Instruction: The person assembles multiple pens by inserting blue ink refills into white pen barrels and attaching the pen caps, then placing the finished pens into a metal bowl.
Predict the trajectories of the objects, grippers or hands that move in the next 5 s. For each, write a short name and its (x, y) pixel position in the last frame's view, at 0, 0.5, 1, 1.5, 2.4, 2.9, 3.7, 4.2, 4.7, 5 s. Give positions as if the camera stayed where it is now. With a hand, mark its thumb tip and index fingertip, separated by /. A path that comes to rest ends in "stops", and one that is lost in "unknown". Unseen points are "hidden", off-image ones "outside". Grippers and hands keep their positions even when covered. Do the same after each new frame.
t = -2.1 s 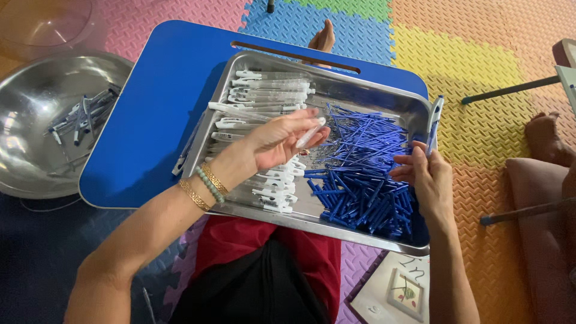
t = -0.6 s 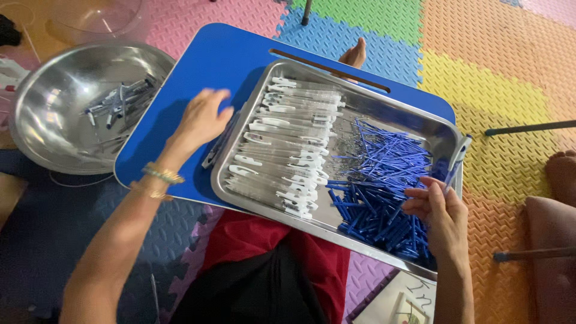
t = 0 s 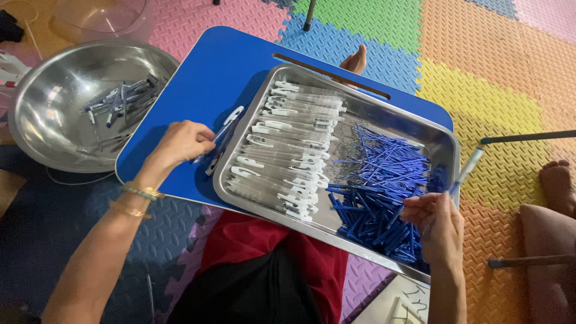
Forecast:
clear pen with white clip and blue button: (455, 186) (400, 206) (402, 205) (399, 209) (397, 183) (439, 160) (474, 175) (440, 200) (506, 182) (473, 168)
clear pen barrel with white clip: (219, 135) (286, 160) (317, 195) (319, 203) (328, 228) (325, 252) (355, 222) (347, 214) (358, 178) (363, 143)
blue pen plunger: hidden hidden (335, 151) (340, 162) (372, 178) (391, 186) (419, 196) hidden hidden hidden
thin blue ink refill: hidden hidden hidden hidden hidden (365, 209) (386, 215) (383, 211) (438, 189) (422, 179)
left hand: (214, 146)/(214, 139) (288, 175)/(295, 177) (318, 205)/(330, 184) (324, 215)/(329, 182) (336, 239)/(350, 202) (330, 262)/(349, 217) (365, 233)/(373, 208) (355, 228)/(362, 204) (361, 193)/(370, 172) (363, 159)/(366, 143)
right hand: (445, 194)/(418, 200) (366, 203)/(350, 202) (353, 196)/(357, 191) (344, 194)/(348, 191) (368, 185)/(357, 185) (415, 165)/(407, 176) (450, 181)/(439, 181) (430, 212)/(420, 206) (476, 185)/(464, 186) (452, 175)/(442, 175)

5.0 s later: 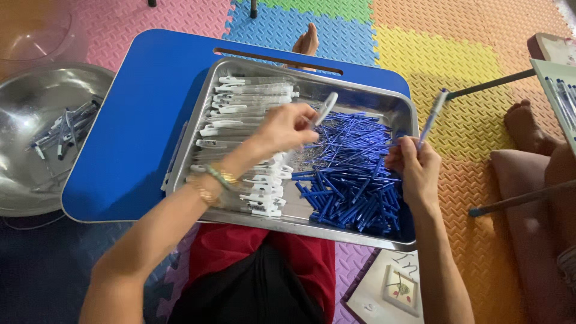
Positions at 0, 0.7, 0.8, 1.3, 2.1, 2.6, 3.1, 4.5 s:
clear pen with white clip and blue button: (427, 128) (418, 137) (411, 137) (309, 91) (346, 110) (387, 149) (355, 186) (396, 199)
clear pen barrel with white clip: (312, 124) (236, 83) (238, 95) hidden hidden hidden hidden hidden
clear pen barrel with white clip: hidden hidden hidden hidden (173, 152) (135, 145) (262, 185) (289, 209)
left hand: (317, 141)/(318, 123) (248, 85)/(225, 60) (251, 95)/(225, 69) (221, 90)/(211, 74) (180, 154)/(177, 144) (148, 142)/(132, 162) (264, 188)/(279, 174) (294, 203)/(306, 182)
right hand: (408, 138)/(400, 140) (404, 152)/(396, 144) (399, 155)/(390, 148) (300, 107)/(303, 97) (340, 125)/(327, 120) (381, 151)/(359, 167) (309, 188)/(314, 182) (344, 172)/(329, 180)

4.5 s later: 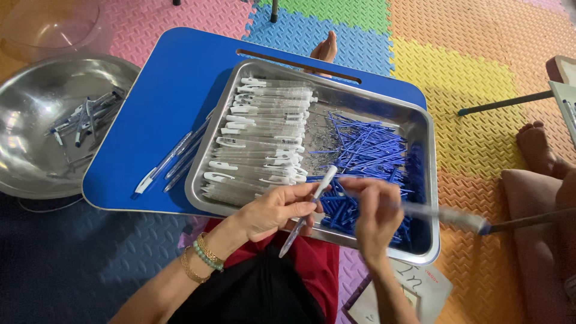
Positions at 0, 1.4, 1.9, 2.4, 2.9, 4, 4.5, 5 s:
clear pen with white clip and blue button: (419, 210) (396, 157) (450, 138) (439, 135) (459, 139) (324, 119) (280, 132) (365, 171)
clear pen barrel with white clip: (308, 212) (308, 247) (298, 240) (310, 193) (326, 158) hidden hidden hidden
clear pen barrel with white clip: (163, 164) (163, 164) (163, 164) (163, 164) (163, 164) hidden (168, 162) (223, 186)
thin blue ink refill: hidden (357, 193) (392, 160) (384, 159) (397, 154) hidden hidden hidden
left hand: (314, 207)/(325, 187) (317, 246)/(340, 212) (308, 237)/(333, 204) (327, 194)/(335, 175) (344, 164)/(344, 151) (186, 142)/(179, 119) (179, 158)/(180, 148) (226, 178)/(236, 152)
right hand: (367, 180)/(351, 186) (379, 172)/(360, 174) (426, 146)/(417, 150) (417, 149)/(406, 152) (439, 145)/(428, 146) (317, 140)/(318, 137) (282, 143)/(288, 149) (327, 173)/(316, 183)

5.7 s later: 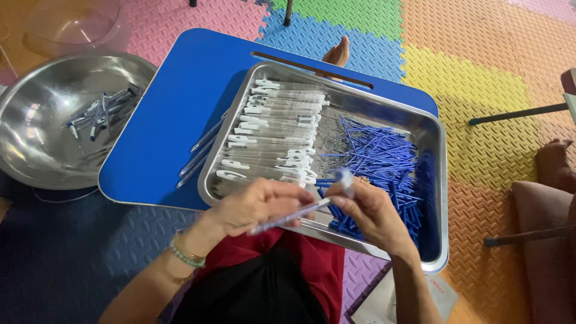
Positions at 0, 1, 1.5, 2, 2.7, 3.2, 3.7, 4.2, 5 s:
clear pen with white clip and blue button: (347, 187) (393, 216) (384, 239) (395, 176) (438, 146) (415, 174) (418, 144) (362, 166) (361, 162)
clear pen barrel with white clip: (290, 217) (312, 224) (313, 227) (317, 235) (313, 265) (315, 265) (312, 257) (308, 213) (307, 167)
blue pen plunger: hidden (336, 179) hidden hidden (388, 177) hidden hidden hidden hidden
thin blue ink refill: hidden hidden hidden hidden (363, 203) (365, 198) (377, 180) hidden hidden
left hand: (303, 206)/(316, 200) (317, 221)/(330, 209) (324, 221)/(334, 208) (329, 231)/(342, 203) (324, 261)/(352, 220) (327, 258)/(353, 217) (324, 250)/(346, 210) (327, 209)/(335, 193) (321, 178)/(318, 173)
right hand: (335, 200)/(327, 197) (344, 211)/(342, 208) (335, 215)/(337, 210) (353, 182)/(339, 186) (412, 157)/(399, 162) (407, 192)/(405, 199) (394, 159)/(389, 169) (359, 184)/(338, 186) (353, 183)/(344, 182)

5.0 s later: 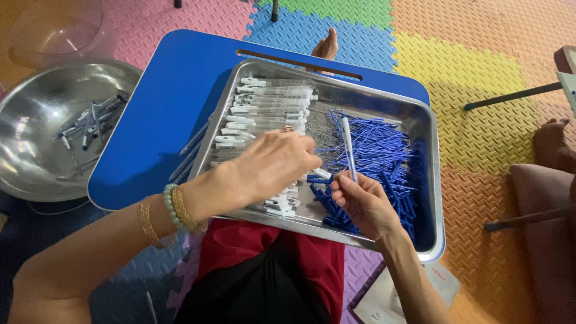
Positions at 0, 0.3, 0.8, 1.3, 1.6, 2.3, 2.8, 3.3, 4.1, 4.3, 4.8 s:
clear pen with white clip and blue button: (349, 155) (377, 154) (370, 169) (364, 155) (348, 138) (387, 168) (394, 187) (372, 197) (370, 193) (378, 198) (346, 216)
clear pen barrel with white clip: (292, 164) (272, 92) (263, 90) (272, 86) (273, 85) hidden hidden hidden hidden hidden hidden
clear pen barrel with white clip: hidden hidden hidden hidden hidden (191, 148) (182, 135) (279, 189) (296, 205) (299, 205) (301, 209)
blue pen plunger: hidden hidden hidden hidden hidden hidden hidden (295, 139) (317, 156) (320, 155) (330, 166)
left hand: (307, 174)/(304, 169) (278, 105)/(288, 83) (254, 82)/(245, 72) (254, 93)/(260, 74) (248, 95)/(253, 87) (185, 146)/(182, 148) (188, 161)/(189, 121) (281, 195)/(296, 171) (300, 207)/(315, 179) (305, 209)/(317, 178) (307, 207)/(315, 182)
right hand: (342, 177)/(334, 176) (371, 173)/(361, 179) (361, 191)/(355, 193) (355, 176)/(347, 171) (336, 159)/(331, 149) (387, 172)/(370, 193) (363, 188)/(348, 195) (324, 195)/(326, 188) (318, 189)/(320, 186) (323, 189)/(326, 185) (316, 205)/(314, 203)

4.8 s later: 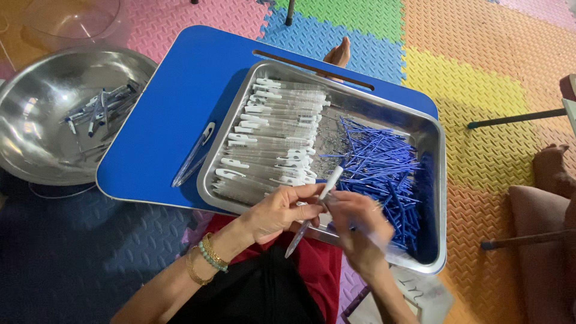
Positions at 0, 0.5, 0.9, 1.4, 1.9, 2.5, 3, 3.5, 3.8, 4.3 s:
clear pen with white clip and blue button: (362, 221) (396, 149) (426, 140) (449, 141) (431, 166) (438, 139) (425, 142) (361, 138) (379, 138) (377, 134)
clear pen barrel with white clip: (314, 212) (313, 234) (303, 257) (306, 258) (308, 254) (305, 256) (305, 225) (330, 158) (308, 125) (246, 144)
blue pen plunger: (347, 171) (355, 183) (376, 173) (408, 169) hidden hidden hidden hidden hidden hidden
thin blue ink refill: hidden hidden (355, 197) (357, 194) (356, 191) (389, 180) hidden hidden hidden hidden
left hand: (321, 210)/(330, 186) (324, 236)/(343, 199) (312, 260)/(343, 209) (316, 261)/(344, 210) (320, 255)/(344, 205) (318, 256)/(346, 212) (323, 216)/(334, 183) (340, 169)/(338, 157) (309, 122)/(319, 125) (251, 133)/(230, 118)
right hand: (332, 208)/(330, 206) (371, 162)/(360, 172) (394, 151)/(388, 164) (427, 155)/(415, 160) (421, 185)/(410, 177) (414, 157)/(401, 169) (412, 156)/(407, 171) (354, 149)/(344, 155) (363, 157)/(357, 150) (358, 155)/(355, 143)

